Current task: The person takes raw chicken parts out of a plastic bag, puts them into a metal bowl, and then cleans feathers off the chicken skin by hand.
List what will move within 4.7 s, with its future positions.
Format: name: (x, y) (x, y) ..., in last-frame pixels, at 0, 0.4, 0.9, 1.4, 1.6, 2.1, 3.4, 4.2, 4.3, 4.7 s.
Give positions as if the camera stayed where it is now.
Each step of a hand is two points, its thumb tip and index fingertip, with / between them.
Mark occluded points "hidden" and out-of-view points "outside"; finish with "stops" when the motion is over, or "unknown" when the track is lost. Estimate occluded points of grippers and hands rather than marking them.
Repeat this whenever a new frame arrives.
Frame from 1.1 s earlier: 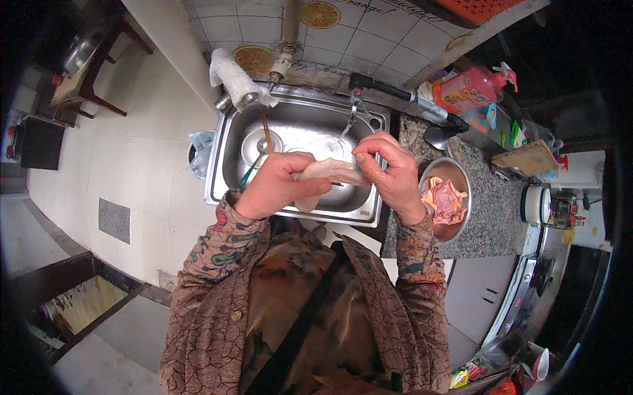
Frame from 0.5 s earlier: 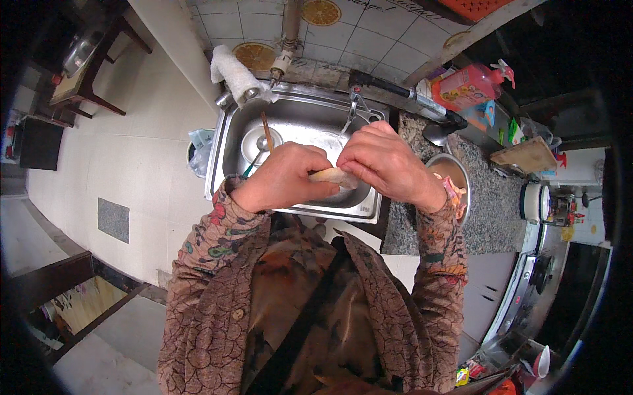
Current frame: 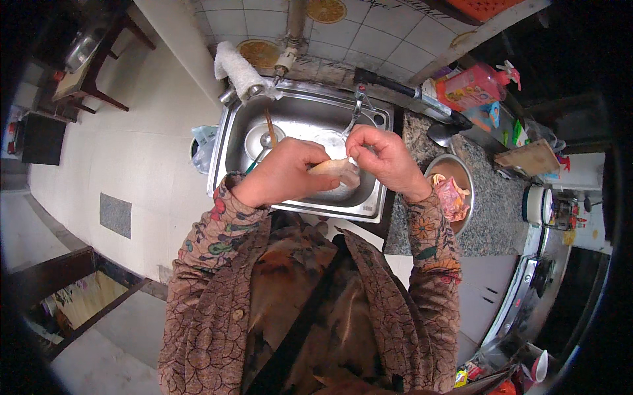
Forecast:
raw chicken wing: (333, 171) (317, 166) (302, 165) (306, 163) (309, 163) (323, 163) (342, 155) (335, 154) (338, 156) (346, 160)
left hand: (335, 185)/(324, 176) (322, 178)/(315, 172) (306, 176)/(303, 170) (311, 174)/(307, 168) (313, 175)/(308, 169) (330, 165)/(325, 168) (329, 164)/(327, 124) (336, 165)/(337, 132) (337, 166)/(339, 134) (342, 163)/(345, 140)
right hand: (352, 151)/(352, 153) (363, 139)/(359, 147) (355, 127)/(354, 125) (354, 126)/(352, 123) (344, 131)/(340, 126) (333, 147)/(326, 145) (380, 134)/(373, 129) (354, 151)/(351, 144) (356, 150)/(355, 145) (366, 146)/(366, 147)

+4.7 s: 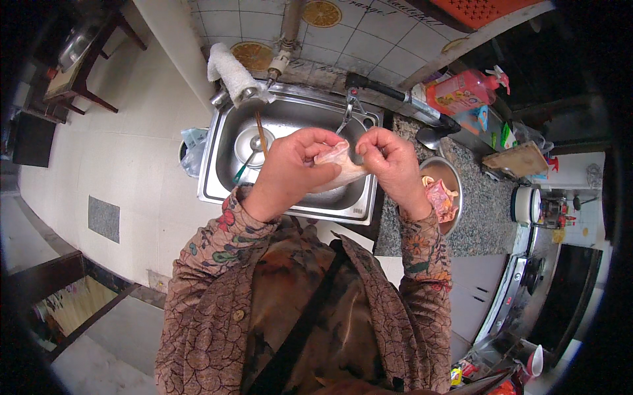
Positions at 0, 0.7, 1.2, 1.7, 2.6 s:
left hand: (336, 167)/(338, 143) (341, 163)/(343, 141) (342, 168)/(346, 143) (326, 137)/(337, 127) (317, 143)/(331, 137)
right hand: (359, 149)/(358, 151) (363, 149)/(363, 149) (360, 157)/(360, 157) (374, 146)/(371, 145) (358, 148)/(352, 151)

